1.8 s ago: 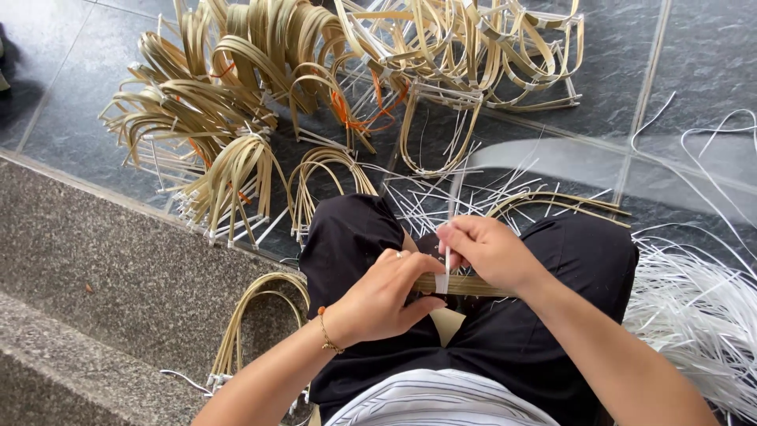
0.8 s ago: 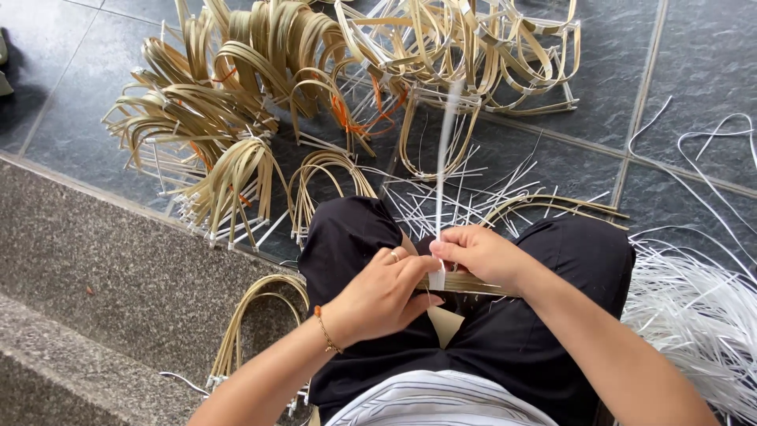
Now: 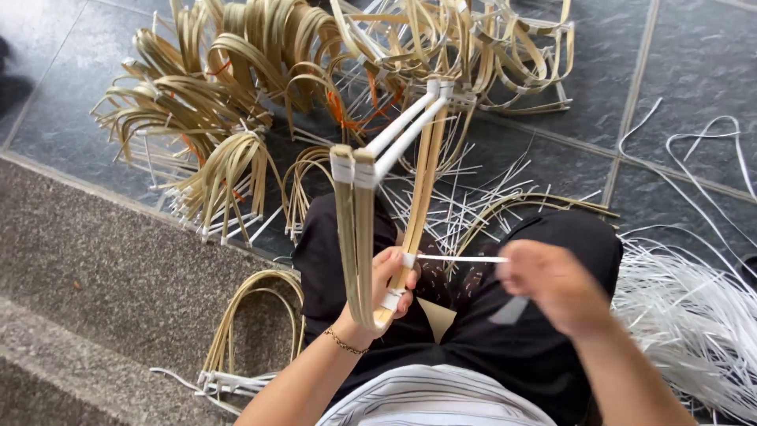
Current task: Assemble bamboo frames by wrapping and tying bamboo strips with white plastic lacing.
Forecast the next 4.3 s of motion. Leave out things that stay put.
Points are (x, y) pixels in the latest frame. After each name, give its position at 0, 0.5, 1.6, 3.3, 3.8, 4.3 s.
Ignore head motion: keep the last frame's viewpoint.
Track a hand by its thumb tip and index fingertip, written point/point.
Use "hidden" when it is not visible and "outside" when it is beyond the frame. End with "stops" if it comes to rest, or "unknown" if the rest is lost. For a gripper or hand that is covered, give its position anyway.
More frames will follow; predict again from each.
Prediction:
U-shaped bamboo frame with white wrapped bands: (384, 213) (454, 238) (455, 221) (388, 170) (341, 172) (329, 202)
white plastic lacing strip: (464, 258) (440, 251) hidden (465, 333) (441, 323) (473, 336)
left hand: (398, 250)/(410, 259) (415, 263)/(428, 271) (423, 259)/(433, 266) (456, 226)/(466, 239) (415, 223)/(425, 222) (417, 232)/(413, 229)
right hand: (515, 254)/(501, 271) (453, 238)/(453, 224) (434, 254)/(436, 246) unknown

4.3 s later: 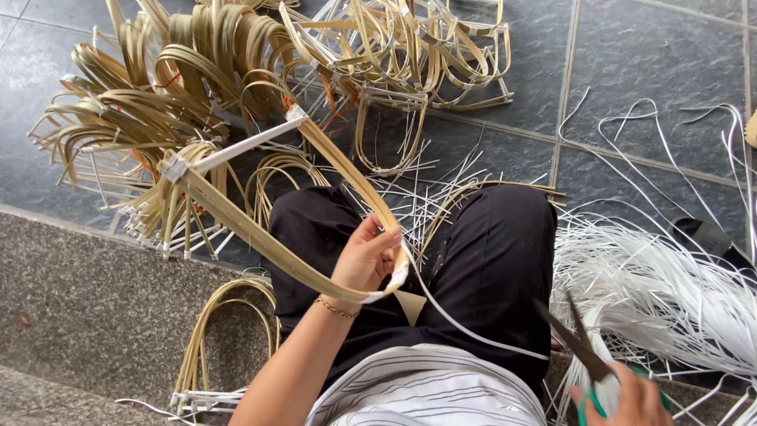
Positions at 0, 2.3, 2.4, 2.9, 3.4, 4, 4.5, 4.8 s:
U-shaped bamboo frame with white wrapped bands: (302, 213) (484, 135) stops
U-shaped bamboo frame with white crossbar: (225, 341) (214, 282) (245, 223) (438, 233) (436, 236) (440, 233) stops
left hand: (395, 229)/(392, 228) (175, 293)/(178, 290) (198, 261)/(201, 260) (386, 248)/(375, 220) stops

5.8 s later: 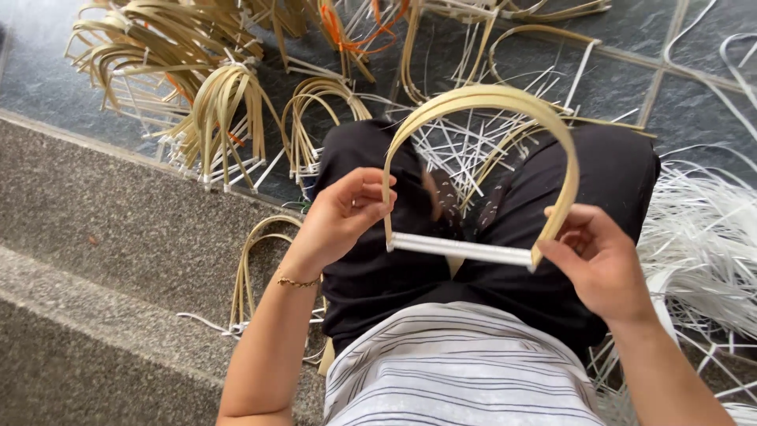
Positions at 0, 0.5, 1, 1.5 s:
U-shaped bamboo frame with white crossbar: (475, 178) (470, 189) (472, 196) (474, 195)
left hand: (388, 206)/(392, 185) (402, 198)/(402, 175) (438, 210)/(433, 169) (451, 203)/(457, 178)
right hand: (539, 243)/(544, 217) (524, 213)/(538, 198) (514, 218)/(531, 193) (497, 195)/(502, 195)

